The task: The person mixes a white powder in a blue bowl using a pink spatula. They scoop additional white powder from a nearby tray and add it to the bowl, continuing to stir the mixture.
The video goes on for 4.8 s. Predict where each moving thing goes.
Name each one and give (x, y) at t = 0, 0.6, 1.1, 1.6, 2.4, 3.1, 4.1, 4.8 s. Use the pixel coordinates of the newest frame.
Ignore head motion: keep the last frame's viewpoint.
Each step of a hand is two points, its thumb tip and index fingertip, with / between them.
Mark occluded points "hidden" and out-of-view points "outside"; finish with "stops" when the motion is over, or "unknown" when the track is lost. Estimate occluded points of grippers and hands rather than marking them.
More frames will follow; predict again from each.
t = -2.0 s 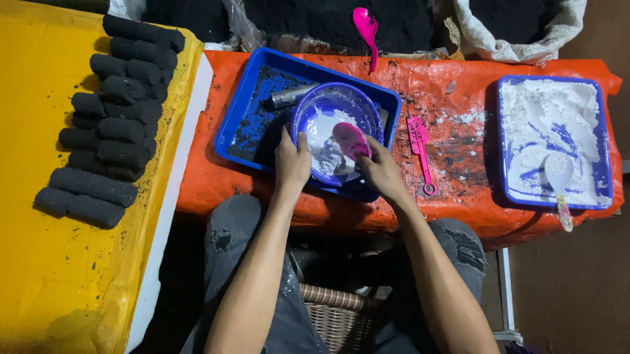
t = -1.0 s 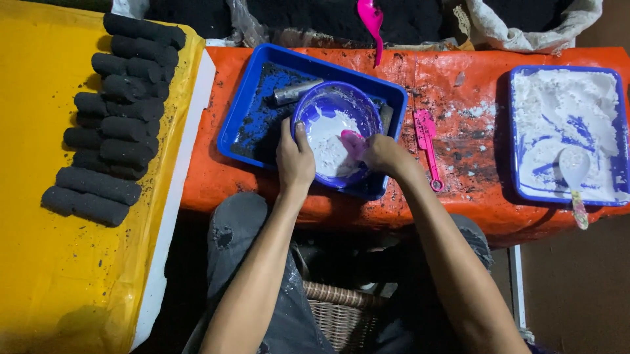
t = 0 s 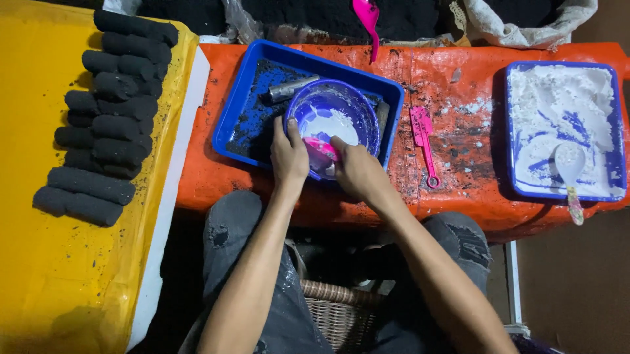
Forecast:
pink plastic spatula: (337, 156) (374, 127) (350, 145) (352, 139) (379, 126) (374, 147) (375, 157) (366, 160)
left hand: (292, 120)/(292, 116) (297, 124)/(285, 122) (297, 124)/(289, 122) (296, 123)/(285, 123) (300, 123)/(285, 123) (298, 124)/(291, 118) (296, 131)/(289, 121) (299, 133)/(288, 121)
right hand: (333, 165)/(326, 154) (367, 136)/(367, 125) (349, 149)/(345, 136) (354, 147)/(349, 137) (380, 132)/(375, 121) (359, 146)/(365, 152) (375, 160)/(376, 163) (360, 156)/(362, 160)

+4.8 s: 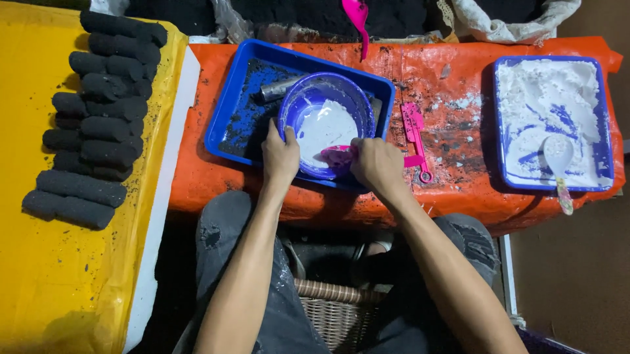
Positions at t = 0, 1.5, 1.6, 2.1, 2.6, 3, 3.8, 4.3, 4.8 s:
pink plastic spatula: (358, 156) (346, 140) (342, 140) (321, 158) (370, 118) (357, 127) (348, 146) (345, 150) (331, 157)
right hand: (352, 152)/(354, 156) (335, 145)/(342, 153) (325, 146)/(334, 155) (330, 165)/(328, 153) (368, 125)/(369, 114) (359, 136)/(364, 139) (336, 153)/(346, 160) (334, 157)/(337, 168) (326, 166)/(333, 169)

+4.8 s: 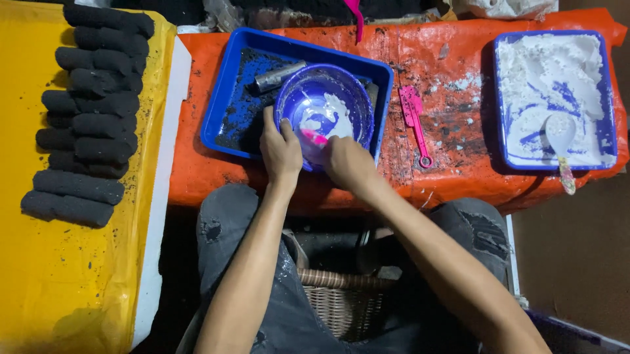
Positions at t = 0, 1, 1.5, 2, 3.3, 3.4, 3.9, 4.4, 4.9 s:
pink plastic spatula: (328, 145) (345, 133) (340, 135) (336, 129) (331, 133) (332, 132) (335, 130) (337, 137) (335, 138)
right hand: (323, 155)/(330, 157) (338, 140)/(334, 127) (330, 135)/(327, 117) (324, 134)/(323, 120) (321, 141)/(319, 128) (321, 141)/(319, 128) (330, 132)/(325, 120) (331, 144)/(335, 138) (331, 145)/(336, 142)

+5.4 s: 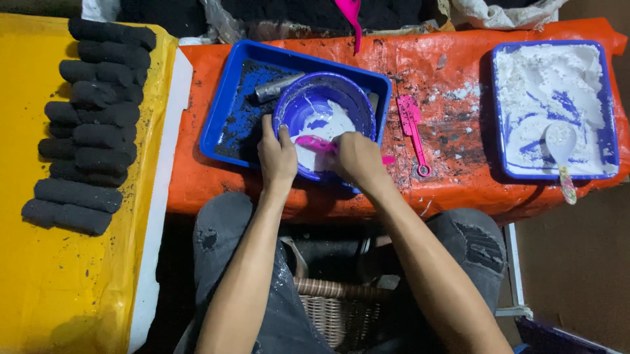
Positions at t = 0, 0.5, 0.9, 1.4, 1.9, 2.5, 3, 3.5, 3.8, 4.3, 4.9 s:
pink plastic spatula: (335, 148) (337, 141) (336, 141) (335, 141) (333, 143) (333, 143) (333, 143) (336, 143) (334, 142) (354, 113) (354, 125)
left hand: (286, 126)/(280, 115) (281, 127)/(272, 115) (283, 129)/(275, 114) (285, 131)/(275, 116) (283, 129)/(276, 115) (283, 128)/(274, 114) (285, 128)/(275, 115) (285, 127)/(277, 114) (283, 126)/(274, 113) (281, 131)/(265, 115) (284, 130)/(267, 115)
right hand: (337, 159)/(335, 157) (335, 151)/(335, 132) (337, 129)/(334, 127) (340, 131)/(345, 121) (339, 114)/(341, 106) (338, 116)/(342, 103) (344, 96)/(334, 98) (333, 156)/(331, 136) (326, 157)/(326, 134) (355, 114)/(346, 96) (344, 128)/(349, 123)

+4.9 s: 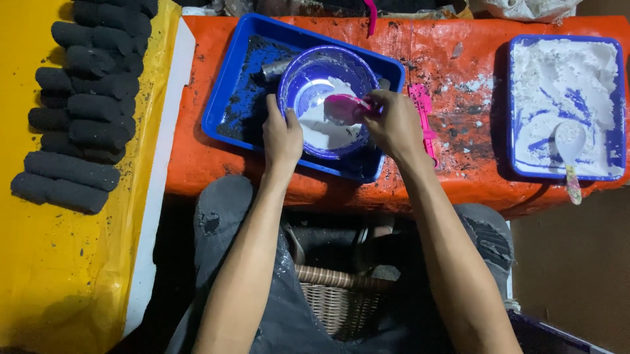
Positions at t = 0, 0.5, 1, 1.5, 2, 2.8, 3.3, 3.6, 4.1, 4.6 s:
right hand: (355, 113)/(361, 109) (347, 121)/(360, 118) (348, 114)/(357, 117) (348, 114)/(361, 125) (351, 119)/(358, 109) (362, 113)/(361, 95) (338, 109)/(357, 114) (342, 108)/(356, 109) (336, 111)/(352, 110) (343, 118)/(353, 114)

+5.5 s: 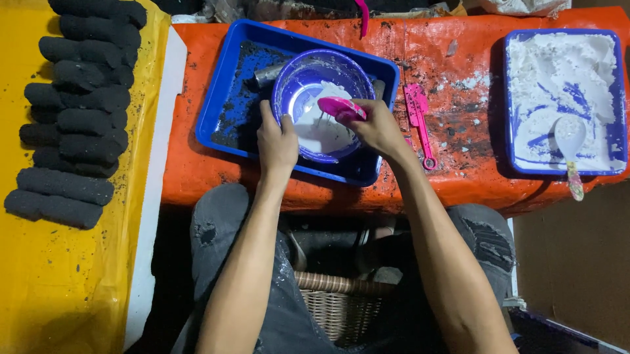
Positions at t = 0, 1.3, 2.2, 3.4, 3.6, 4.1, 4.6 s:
pink plastic spatula: (354, 113) (349, 128) (362, 108) (349, 134) (357, 122) (367, 110) (357, 128)
right hand: (340, 123)/(339, 119) (350, 144)/(351, 145) (362, 116)/(366, 109) (354, 135)/(348, 122) (359, 128)/(353, 108) (373, 118)/(373, 110) (355, 137)/(359, 140)

